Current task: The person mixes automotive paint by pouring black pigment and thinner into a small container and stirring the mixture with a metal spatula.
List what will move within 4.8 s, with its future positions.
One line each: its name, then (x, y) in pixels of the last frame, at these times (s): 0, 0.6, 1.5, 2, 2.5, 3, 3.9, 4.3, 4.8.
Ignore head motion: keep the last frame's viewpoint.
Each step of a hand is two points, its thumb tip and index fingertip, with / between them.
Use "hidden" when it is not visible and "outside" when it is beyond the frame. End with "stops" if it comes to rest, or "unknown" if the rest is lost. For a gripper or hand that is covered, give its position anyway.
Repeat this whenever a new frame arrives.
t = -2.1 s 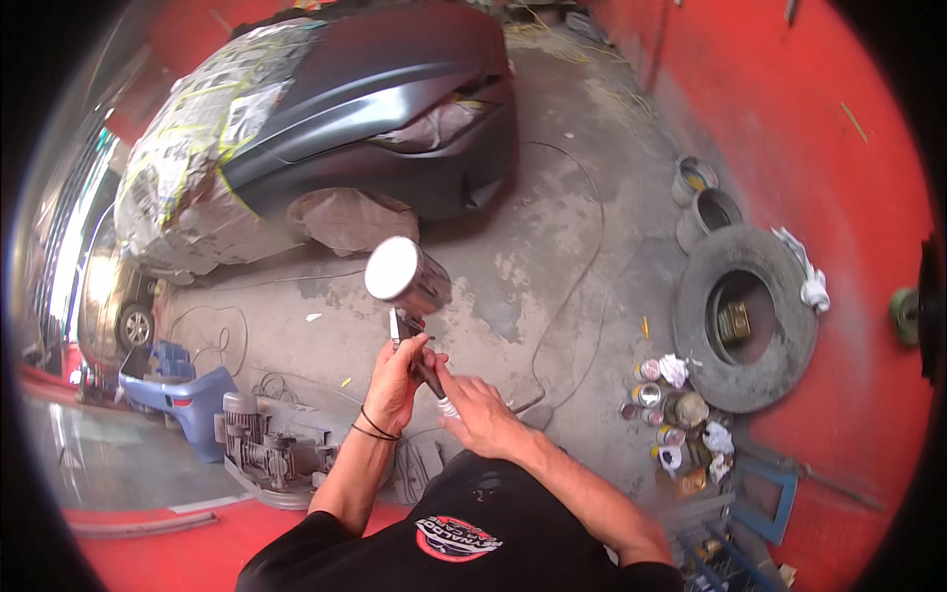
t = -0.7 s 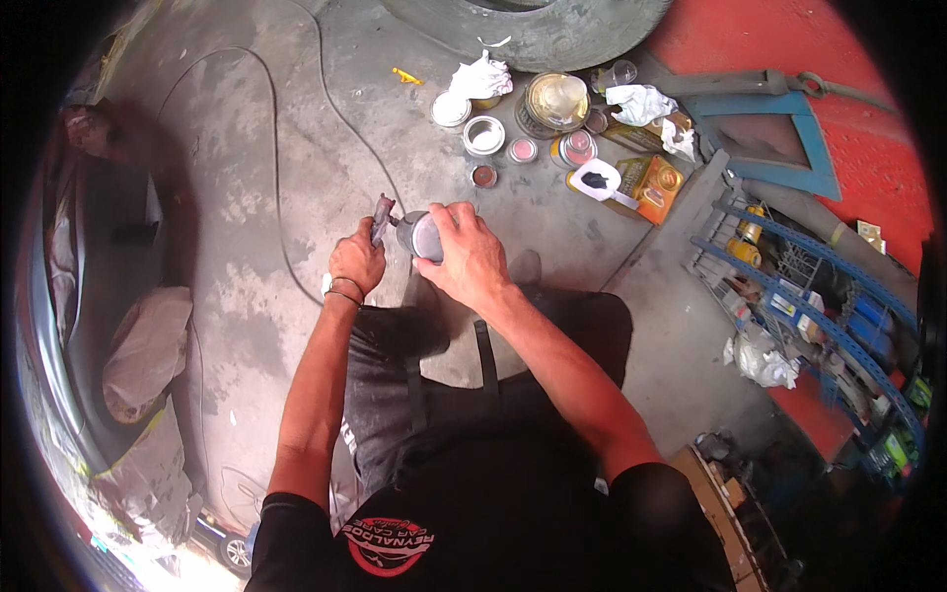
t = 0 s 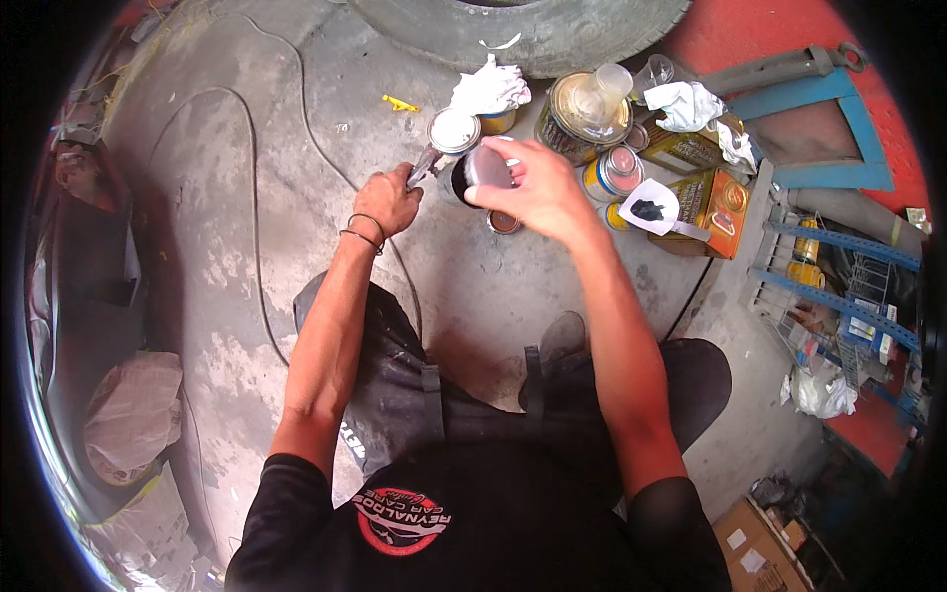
metal spray gun with paint cup: (447, 172) (431, 157) (415, 147) (436, 151) (451, 152) (443, 194) (433, 207) (432, 207) (425, 212)
round plastic spray cup lid: (490, 172) (523, 284) (514, 292) stops
white paper paint strainer: (648, 209) (648, 209) (656, 205) (648, 143) (486, 147) (468, 166) (448, 174) stops
left hand: (414, 191)/(403, 176) (406, 184)/(395, 172) (398, 175)/(383, 174) (416, 176)/(396, 173) (432, 178)/(411, 172) (436, 213)/(417, 213) (433, 216)/(410, 220) (438, 222)/(401, 213) (450, 264)/(438, 234)
right hand: (477, 200)/(491, 139) (534, 264)/(516, 269) (660, 222)/(651, 224) (664, 160)/(654, 158) (514, 139)/(512, 165) (487, 166)/(487, 185) (463, 166)/(475, 180) (484, 164)/(493, 185) (490, 232)/(507, 199)

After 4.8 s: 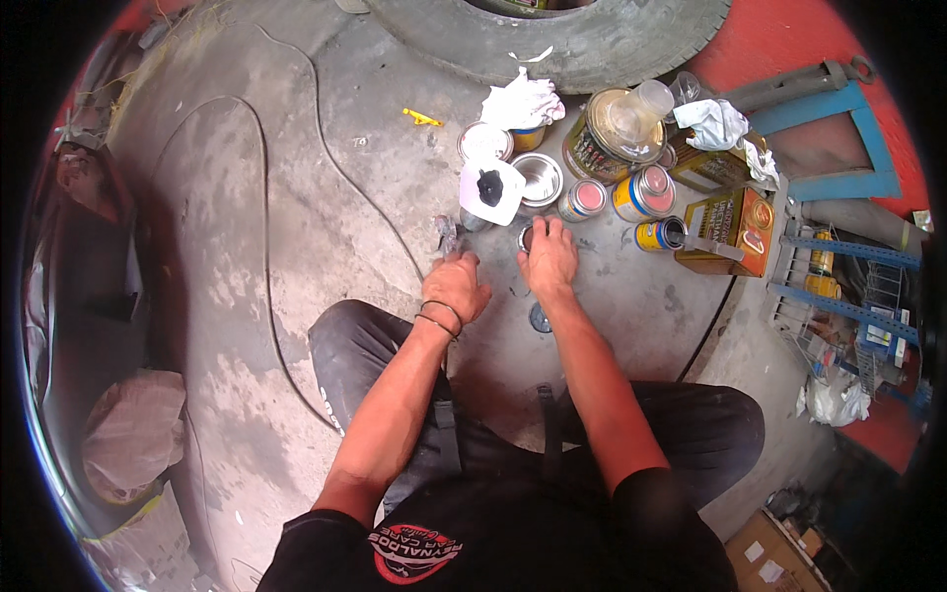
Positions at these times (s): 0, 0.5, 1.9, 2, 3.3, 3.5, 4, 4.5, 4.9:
small silver can of black pigment: (531, 240) (564, 259) (484, 172) (474, 170) (582, 206) (640, 216) (618, 250) (600, 263) (652, 231)
small reddish-brown can lid: (533, 237) (575, 251) (606, 196) (607, 188) (627, 151) stops
small yellow and blue mixing can of black paint: (660, 234) (660, 234) (660, 234) (660, 234) (660, 234) (660, 234) (671, 236) (616, 282) (619, 281)
metal spatula: (710, 247) (710, 247) (710, 247) (710, 247) (710, 247) (710, 247) (710, 247) (670, 287) (690, 292)
left hand: (482, 287)/(468, 255) (556, 281)/(547, 223) (528, 189)/(463, 135) (521, 189)/(455, 136) (589, 239)/(567, 160) (627, 253)/(612, 178) (609, 290)/(583, 218) (590, 302)/(572, 236) (623, 258)/(606, 190)
right hand: (519, 253)/(537, 219) (557, 266)/(582, 229) (621, 198)/(625, 191) (624, 190)/(628, 183) (708, 269)/(713, 257) (724, 304)/(719, 298) (638, 242)/(673, 226) (595, 298)/(624, 260) (635, 288)/(647, 271)

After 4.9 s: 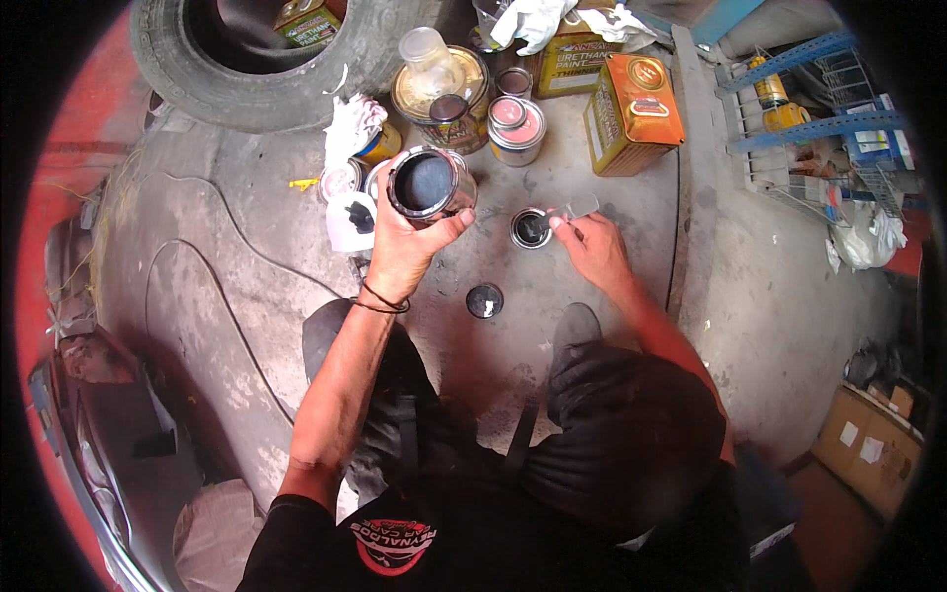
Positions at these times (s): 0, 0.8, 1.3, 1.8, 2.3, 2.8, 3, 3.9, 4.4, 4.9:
small silver can of black pigment: (431, 186) (495, 219) (505, 215) (516, 211) (519, 211) (523, 215) (524, 217) (512, 210) (519, 207) (525, 213)
metal spatula: (567, 212) (591, 234) (617, 243) (613, 248) (611, 252) (614, 257) (615, 258) (618, 267) (609, 268) (607, 260)
left hand: (472, 219)/(422, 163) (489, 248)/(490, 196) (496, 233)/(499, 187) (497, 218)/(516, 187) (500, 210)/(521, 185) (504, 212)/(526, 192) (506, 213)/(528, 195) (496, 218)/(510, 184) (499, 211)/(515, 181) (507, 213)/(522, 189)
right hand: (548, 230)/(556, 205) (592, 225)/(586, 210) (601, 227)/(595, 214) (605, 229)/(599, 216) (603, 232)/(600, 219) (606, 236)/(603, 221) (606, 236)/(604, 221) (620, 249)/(613, 235) (622, 256)/(613, 249) (620, 248)/(612, 238)

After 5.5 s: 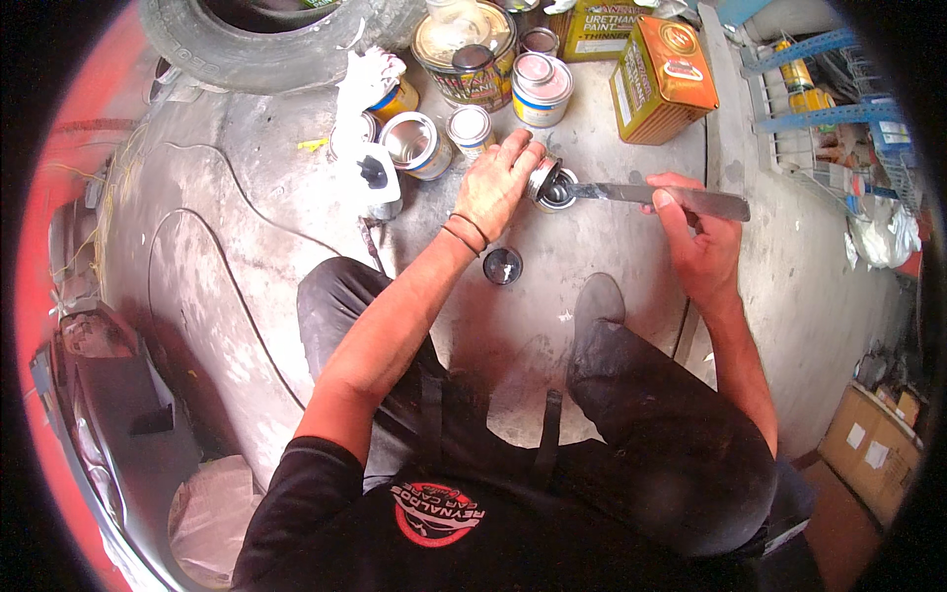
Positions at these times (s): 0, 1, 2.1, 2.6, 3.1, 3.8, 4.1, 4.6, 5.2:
small silver can of black pigment: (540, 175) (533, 139) (565, 181) (581, 184) (584, 183) (547, 168) stops
metal spatula: (654, 195) (620, 190) (655, 199) (654, 199) (659, 198) (653, 209) (645, 208) (648, 193) (634, 193)
left hand: (522, 178)/(537, 150) (561, 191)/(512, 115) (519, 170)/(551, 153) (524, 166)/(564, 150) (521, 168)/(565, 150) (523, 190)/(538, 142) (523, 187)/(542, 145) (521, 197)/(545, 152) (531, 208)/(535, 143)
right hand: (659, 198)/(651, 187) (619, 197)/(611, 183) (647, 202)/(639, 189) (646, 205)/(641, 195) (643, 199)/(637, 186) (648, 213)/(640, 197) (643, 213)/(634, 198) (650, 195)/(641, 183) (630, 198)/(623, 184)

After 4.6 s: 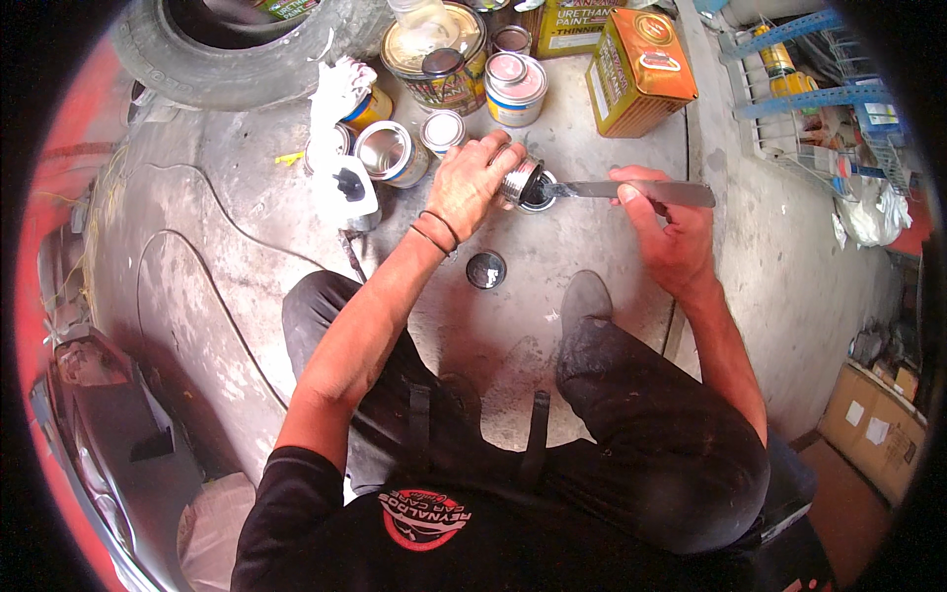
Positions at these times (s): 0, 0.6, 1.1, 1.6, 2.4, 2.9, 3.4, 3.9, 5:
small silver can of black pigment: (519, 179) (519, 176) (520, 126) (535, 139) (505, 164) stops
small reddish-brown can lid: (441, 61) (441, 61) (441, 61) (441, 61) (441, 61) (459, 84) (478, 109) (496, 135) (501, 157)
metal spatula: (626, 191) (610, 192) (564, 193) (570, 192) (577, 169) (570, 165) (571, 169) (573, 166) (565, 160)
left hand: (498, 201)/(519, 154) (509, 211)/(509, 145) (534, 166)/(508, 98) (543, 175)/(529, 119) (483, 194)/(472, 158) (452, 65)/(479, 44) (441, 68)/(483, 55) (509, 151)/(497, 122) (481, 199)/(499, 166)
right hand: (628, 193)/(619, 181) (608, 197)/(599, 184) (559, 206)/(549, 190) (575, 217)/(554, 193) (564, 182)/(565, 173) (557, 182)/(560, 175) (560, 183)/(562, 174) (560, 180)/(559, 171) (557, 172)/(555, 155)

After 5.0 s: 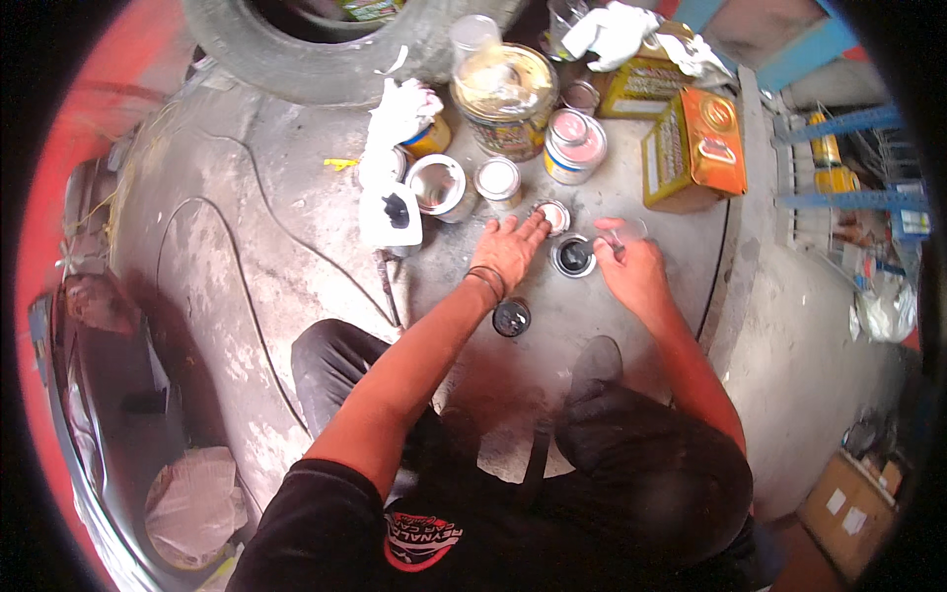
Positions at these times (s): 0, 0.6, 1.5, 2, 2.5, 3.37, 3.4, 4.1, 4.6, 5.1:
small blue and yellow can of thinner: (499, 185) (526, 248) (565, 352) (565, 363) (566, 359) (601, 304) stops
small silver can lid: (497, 178) (525, 241) (564, 346) (565, 358) (565, 356) (468, 242) (468, 242) (465, 261) (474, 275) (490, 276)
left hand: (524, 251)/(548, 223) (502, 191)/(528, 157) (544, 378)/(575, 328) (544, 388)/(569, 352) (550, 386)/(572, 336) (477, 264)/(453, 215) (477, 266)/(453, 216) (471, 285)/(450, 232) (483, 299)/(465, 243) (503, 303)/(487, 249)
right hand: (602, 244)/(603, 226) (593, 261)/(599, 238) (554, 375)/(555, 311) (566, 382)/(556, 329) (569, 371)/(565, 317) (593, 326)/(621, 289) (593, 325)/(623, 291) (595, 314)/(625, 283) stops

